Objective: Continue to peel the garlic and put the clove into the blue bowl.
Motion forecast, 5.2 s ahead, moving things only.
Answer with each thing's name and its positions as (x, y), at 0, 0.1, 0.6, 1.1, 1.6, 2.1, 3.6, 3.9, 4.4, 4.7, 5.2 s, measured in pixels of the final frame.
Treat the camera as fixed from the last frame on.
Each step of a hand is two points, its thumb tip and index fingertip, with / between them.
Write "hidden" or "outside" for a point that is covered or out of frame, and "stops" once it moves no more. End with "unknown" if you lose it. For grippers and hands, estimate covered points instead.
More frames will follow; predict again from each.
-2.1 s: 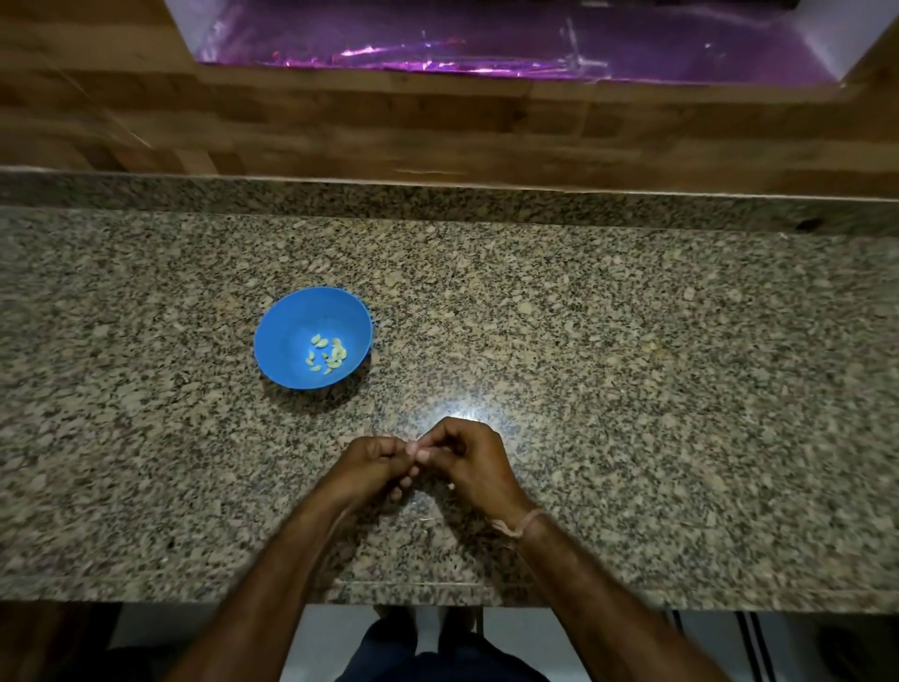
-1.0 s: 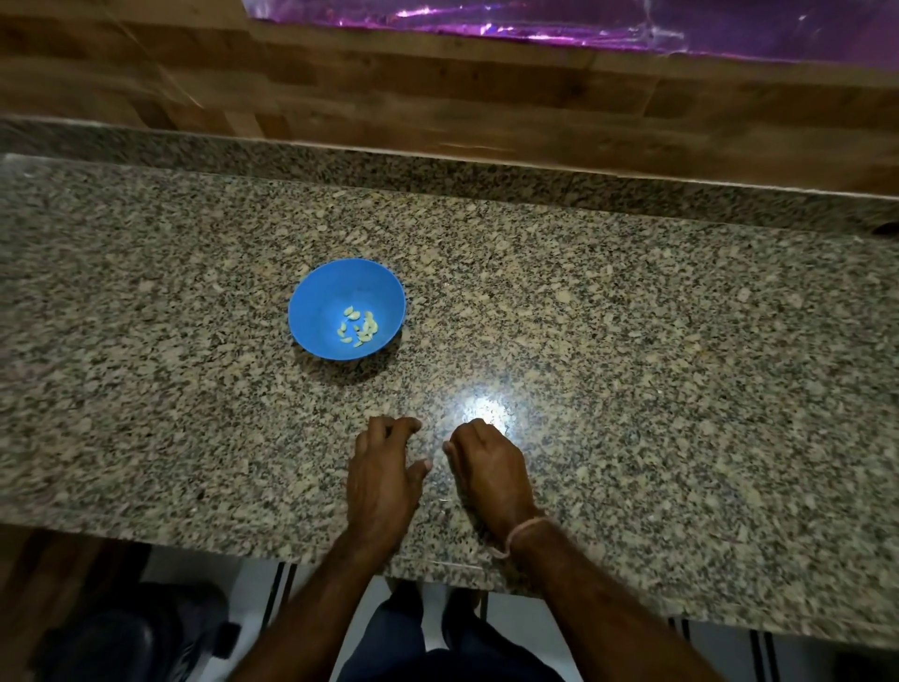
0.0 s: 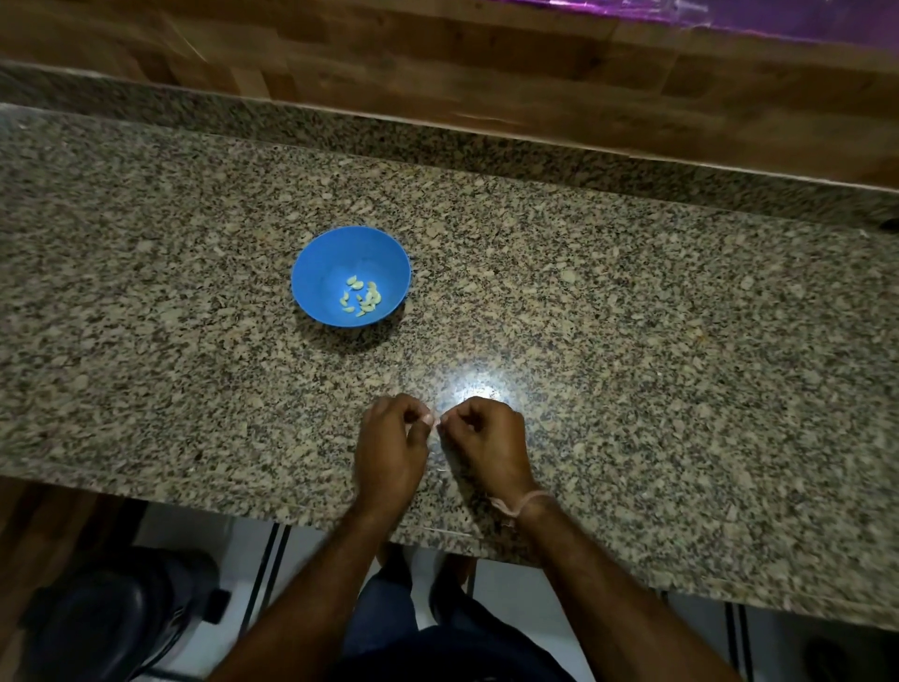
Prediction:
garlic clove: (441, 419) (440, 420) (436, 422) (432, 425) (432, 427) (434, 426) (418, 416) (419, 416) stops
left hand: (427, 416)/(427, 415) (426, 434)/(418, 404) (423, 442)/(416, 401) (425, 416)/(431, 424) (421, 416)/(416, 427) (423, 420)/(430, 436) (409, 409)/(407, 428) (409, 412)/(411, 426) (414, 428)/(414, 436) (417, 409)/(420, 420) (416, 407)/(422, 420)
right hand: (447, 416)/(447, 426) (453, 422)/(450, 431) (447, 419)/(449, 422) (435, 426)/(435, 440) (434, 429)/(431, 438) (443, 425)/(445, 436) (424, 415)/(428, 430) stops

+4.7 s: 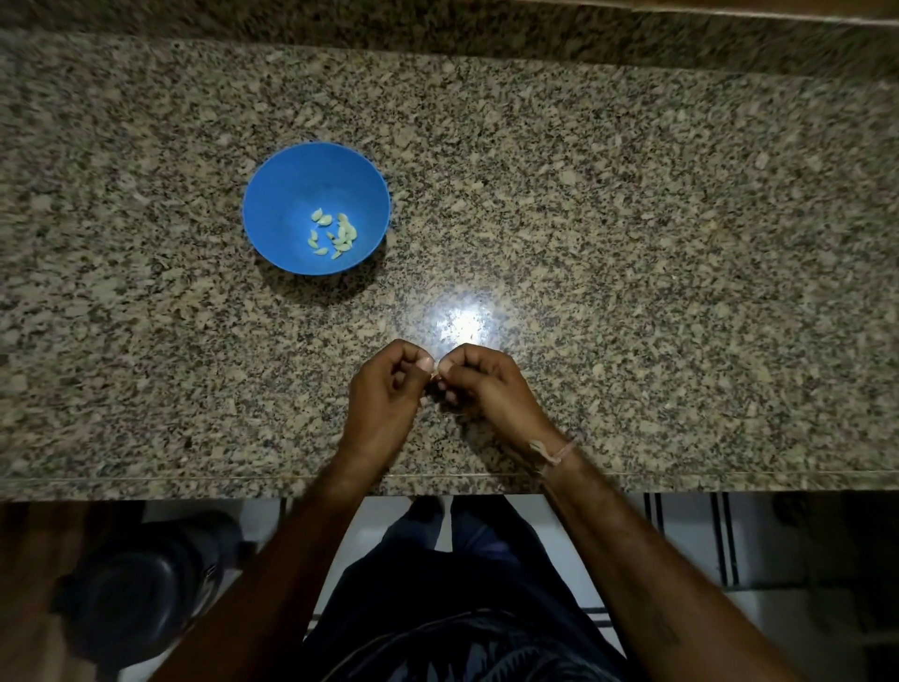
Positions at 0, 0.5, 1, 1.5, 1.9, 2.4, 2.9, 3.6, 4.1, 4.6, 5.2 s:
garlic clove: (434, 370) (432, 371) (434, 364) (437, 357) (443, 357) (454, 357) (450, 352) (449, 352) (448, 354) (448, 349) (458, 350)
left hand: (426, 357)/(430, 369) (424, 356)/(433, 369) (422, 348)/(433, 369) (427, 346)/(440, 368) (437, 351)/(443, 354) (438, 359)/(443, 358) (437, 349)/(441, 348) (440, 347)/(449, 354) (435, 351)/(441, 356) (446, 342)/(458, 358) (435, 350)/(437, 354)
right hand: (442, 368)/(439, 379) (440, 366)/(437, 380) (437, 365)/(437, 360) (444, 359)/(440, 356) (450, 359)/(446, 354) (459, 354)/(454, 357) (460, 357)/(453, 353) (459, 357)/(452, 350) (453, 353)/(448, 354) (458, 352)/(453, 346) (462, 344)/(456, 352)

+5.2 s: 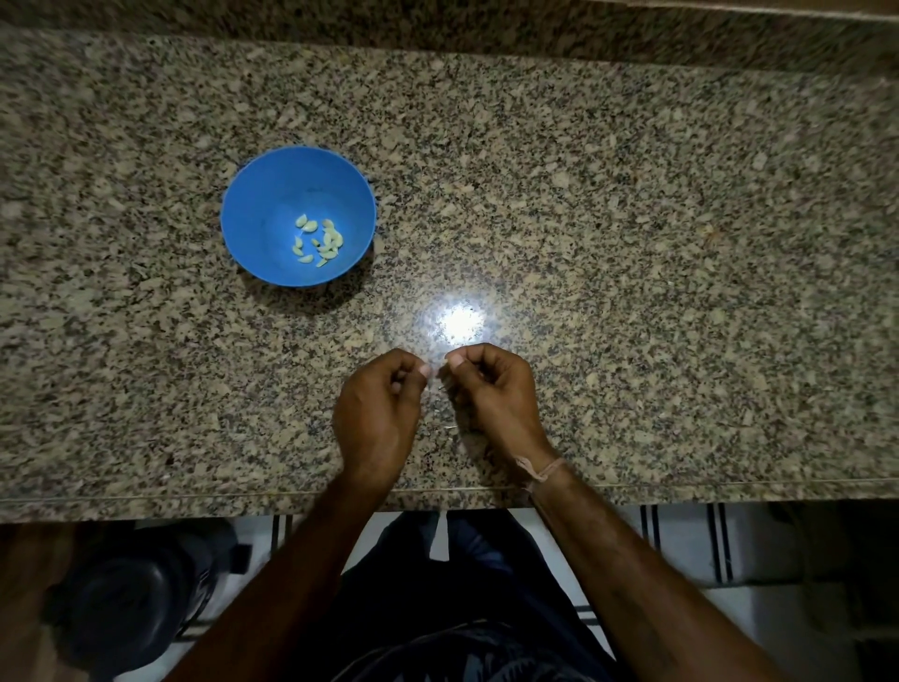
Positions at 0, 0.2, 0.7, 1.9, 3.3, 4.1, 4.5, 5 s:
bits of garlic skin: hidden hidden hidden hidden (364, 486) (370, 469) (378, 431) (346, 489)
left hand: (424, 363)/(426, 367) (421, 360)/(428, 354) (347, 387)/(324, 362) (392, 382)/(400, 389) (347, 456)/(353, 465) (337, 445)/(355, 454) (342, 414)/(374, 427) (302, 447)/(330, 480)
right hand: (452, 356)/(445, 364) (438, 357)/(433, 368) (459, 402)/(463, 357) (483, 419)/(515, 349) (468, 437)/(473, 357) (422, 396)/(421, 412) (399, 454)/(367, 450) (394, 448)/(390, 376)

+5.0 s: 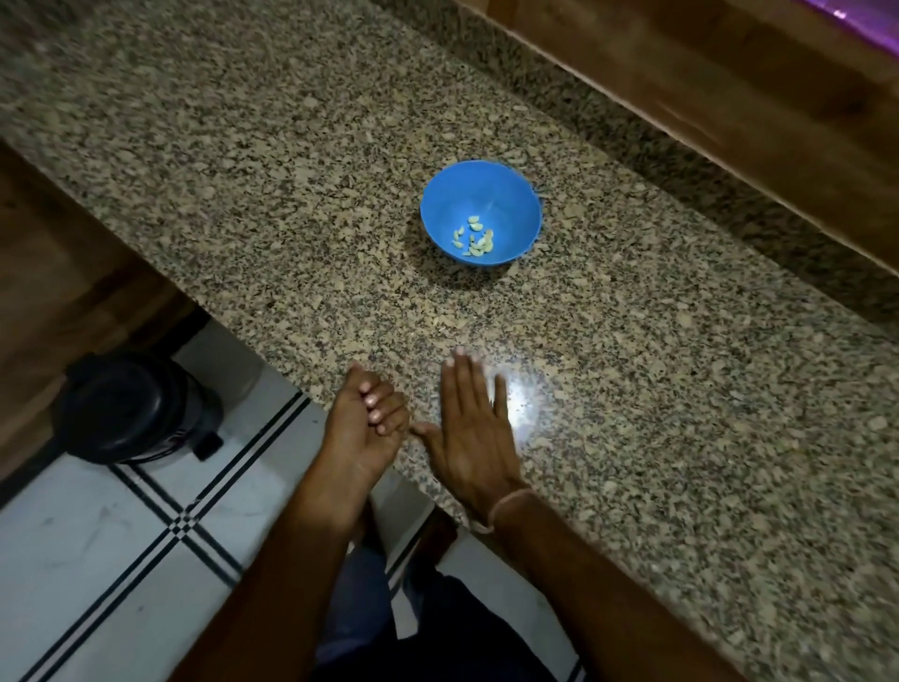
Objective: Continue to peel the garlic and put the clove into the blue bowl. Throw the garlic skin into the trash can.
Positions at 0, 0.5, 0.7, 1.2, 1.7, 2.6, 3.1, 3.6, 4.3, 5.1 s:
bits of garlic skin: (369, 409) (363, 419) (349, 425) (107, 444) outside hidden hidden hidden hidden hidden
left hand: (362, 359)/(369, 389) (356, 365)/(362, 396) (345, 371)/(347, 402) (115, 392)/(88, 433) outside (41, 427)/(94, 413) (33, 381)/(68, 375) outside (349, 358)/(350, 325) (438, 324)/(439, 315)
right hand: (422, 410)/(456, 360) (443, 410)/(433, 403) (438, 405)/(428, 410) (194, 399)/(174, 404) outside (93, 383)/(102, 388) (48, 361)/(83, 384) outside (401, 371)/(409, 356) (469, 342)/(473, 330)

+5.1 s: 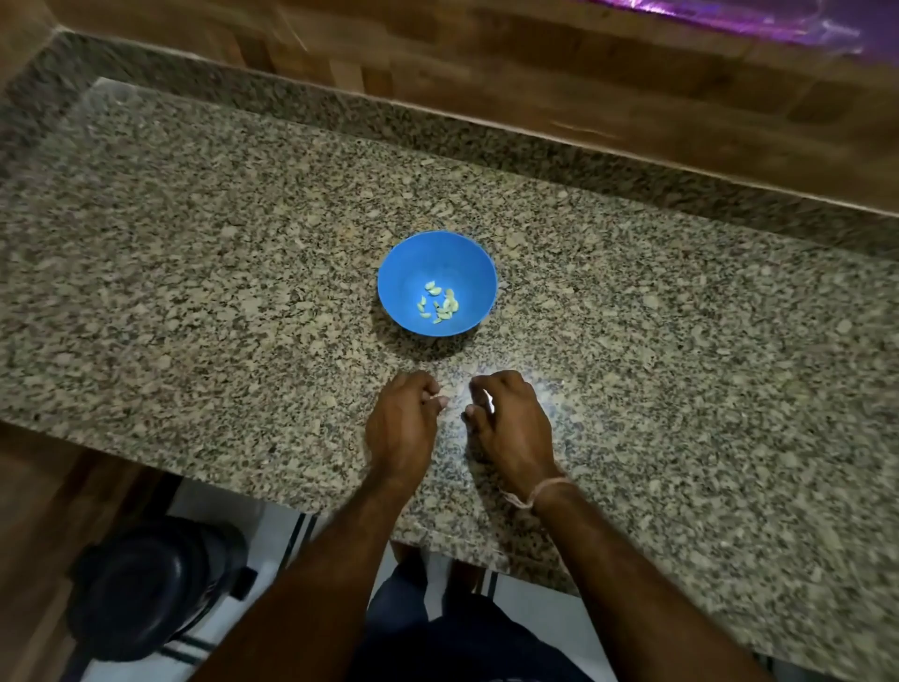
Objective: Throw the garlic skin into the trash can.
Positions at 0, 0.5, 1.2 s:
blue plastic bowl: (437, 284) (437, 284) (489, 288)
left hand: (440, 400)/(438, 393) (431, 325)/(431, 325) (441, 295)/(435, 274)
right hand: (476, 407)/(474, 394) (472, 368)/(478, 352) (522, 325)/(543, 298)

